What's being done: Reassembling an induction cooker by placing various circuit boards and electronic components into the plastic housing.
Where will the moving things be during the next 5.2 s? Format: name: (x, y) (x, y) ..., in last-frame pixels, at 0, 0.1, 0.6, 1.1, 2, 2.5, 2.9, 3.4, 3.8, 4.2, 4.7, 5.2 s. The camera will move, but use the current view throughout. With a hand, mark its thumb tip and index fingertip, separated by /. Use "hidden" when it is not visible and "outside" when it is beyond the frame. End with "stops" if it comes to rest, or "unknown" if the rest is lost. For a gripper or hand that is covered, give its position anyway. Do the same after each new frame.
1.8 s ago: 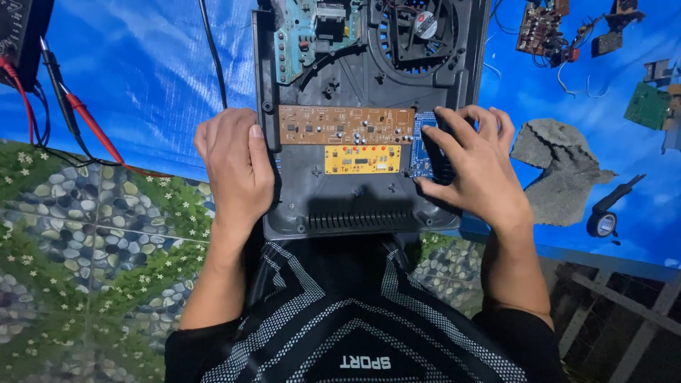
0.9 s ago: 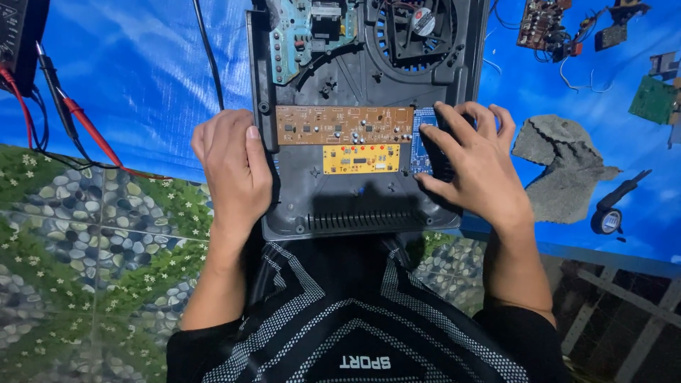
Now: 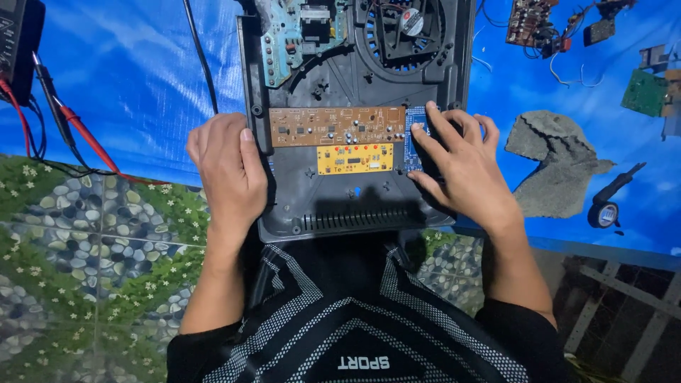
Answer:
left hand: (245, 128)/(256, 128) (246, 128)/(257, 128) (246, 129)/(256, 126) (247, 129)/(259, 124) (248, 129)/(258, 128) (250, 131)/(257, 128) (242, 134)/(250, 105) (244, 143)/(244, 114) (245, 139)/(244, 107) (246, 138)/(246, 104) (242, 129)/(242, 95) (257, 135)/(250, 102)
right hand: (412, 171)/(414, 129) (412, 171)/(415, 128) (418, 163)/(424, 131) (430, 156)/(432, 147) (431, 154)/(429, 146) (367, 146)/(359, 121) (318, 151)/(298, 132) (312, 159)/(292, 132) (427, 151)/(423, 124) (421, 161)/(419, 136) (463, 149)/(467, 127) (535, 120)/(559, 96)

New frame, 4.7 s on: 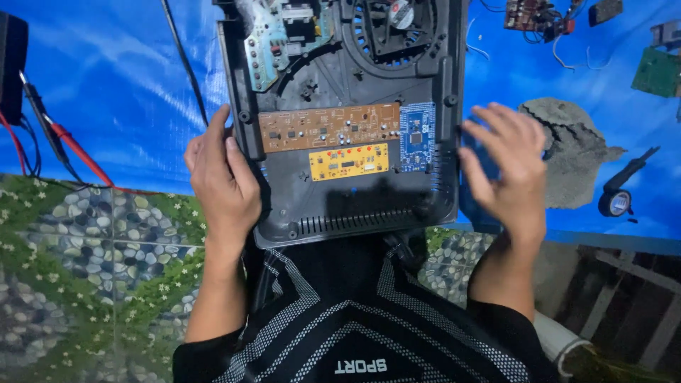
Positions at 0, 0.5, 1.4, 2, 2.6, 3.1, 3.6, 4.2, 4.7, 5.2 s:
small green circuit board with USB port: hidden hidden hidden hidden outside outside outside (437, 54) (353, 81) (330, 74)
square brown circuit board crowded with components: (525, 14) (525, 14) (512, 57) stops
small oblong brown circuit board with wires: hidden hidden hidden outside outside (525, 21) stops
left hand: (230, 140)/(227, 106) (247, 144)/(237, 112) (239, 143)/(231, 118) (239, 143)/(234, 116) (240, 144)/(237, 117) (240, 146)/(235, 119) stops
right hand: (460, 145)/(463, 122) (539, 109)/(563, 82) (529, 49)/(539, 31) outside outside (546, 3)/outside outside (445, 76)/(439, 27) (360, 98)/(350, 57) (327, 87)/(341, 68)

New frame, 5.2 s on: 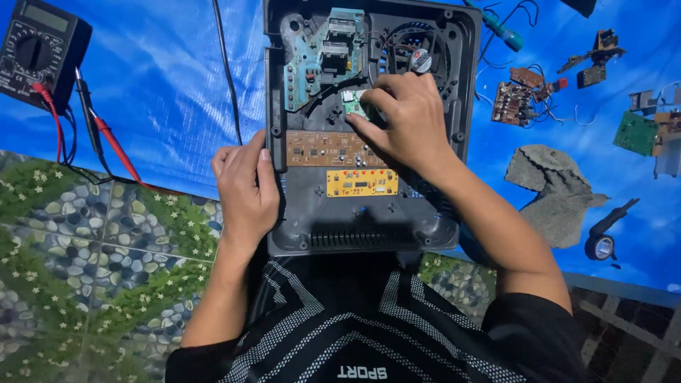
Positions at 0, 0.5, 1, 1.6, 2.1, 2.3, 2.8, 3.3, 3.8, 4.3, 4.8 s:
square brown circuit board crowded with components: (514, 104) (514, 104) (514, 104) (514, 104) (514, 104) (514, 104) (514, 104) (514, 104) (514, 104) (507, 108) (507, 124)
right hand: (353, 114)/(368, 99) (361, 121)/(363, 93) (361, 126)/(366, 99) (361, 124)/(367, 100) (382, 122)/(380, 95) (373, 120)/(373, 94) (472, 93)/(484, 68) (521, 166)/(550, 137) (532, 179)/(545, 158) (512, 133)/(530, 110) (540, 126)/(545, 119)

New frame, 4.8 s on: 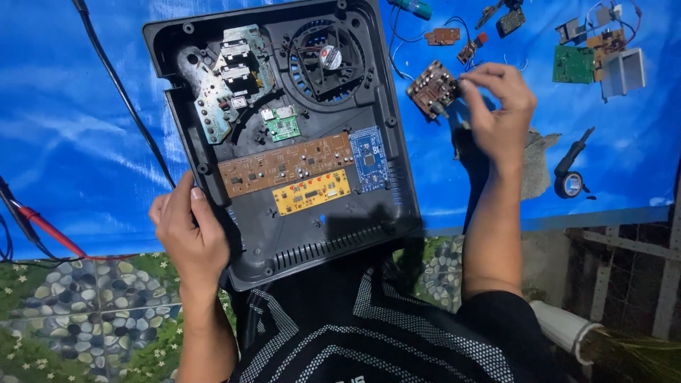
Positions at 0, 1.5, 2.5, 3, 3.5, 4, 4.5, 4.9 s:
square brown circuit board crowded with components: (433, 89) (445, 83) (363, 157) (377, 196) (264, 220) (245, 237) (256, 236) (257, 239)
left hand: (199, 193)/(191, 174) (195, 194)/(192, 175) (184, 200)/(193, 181) (196, 199)/(195, 179) stops
right hand: (464, 83)/(465, 75) (431, 107)/(449, 57) (346, 171)/(354, 133) (363, 154)/(354, 160) (242, 217)/(279, 217) (258, 222)/(250, 206) (269, 234)/(244, 205) (271, 231)/(249, 207)

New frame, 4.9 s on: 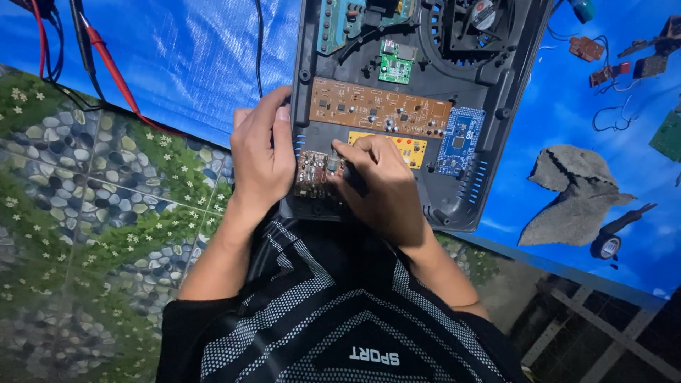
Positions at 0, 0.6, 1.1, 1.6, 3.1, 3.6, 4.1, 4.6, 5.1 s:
square brown circuit board crowded with components: (319, 176) (327, 165) (327, 163) (323, 162) (463, 202) (459, 194) (448, 184) (337, 178) (320, 167)
right hand: (332, 173)/(332, 139) (343, 180)/(362, 165) (335, 183)/(361, 176) (325, 188)/(350, 182) (455, 203)/(460, 191) (490, 197)/(488, 173) (481, 179)/(470, 158) (355, 172)/(336, 153) (350, 176)/(343, 159)

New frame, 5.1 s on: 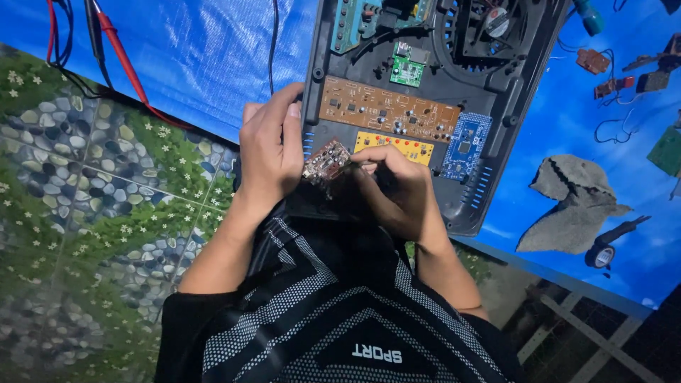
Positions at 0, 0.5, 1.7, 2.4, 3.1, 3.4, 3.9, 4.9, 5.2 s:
square brown circuit board crowded with components: (328, 164) (328, 156) (325, 161) (332, 158) (327, 157) (324, 168) (358, 175) (349, 181) (345, 178)
right hand: (358, 174)/(351, 156) (352, 174)/(356, 162) (342, 189)/(335, 142) (337, 192)/(351, 145) (332, 184)/(338, 141) (332, 196)/(338, 150) (393, 202)/(369, 157) (363, 179)/(363, 165) (356, 174)/(355, 156)

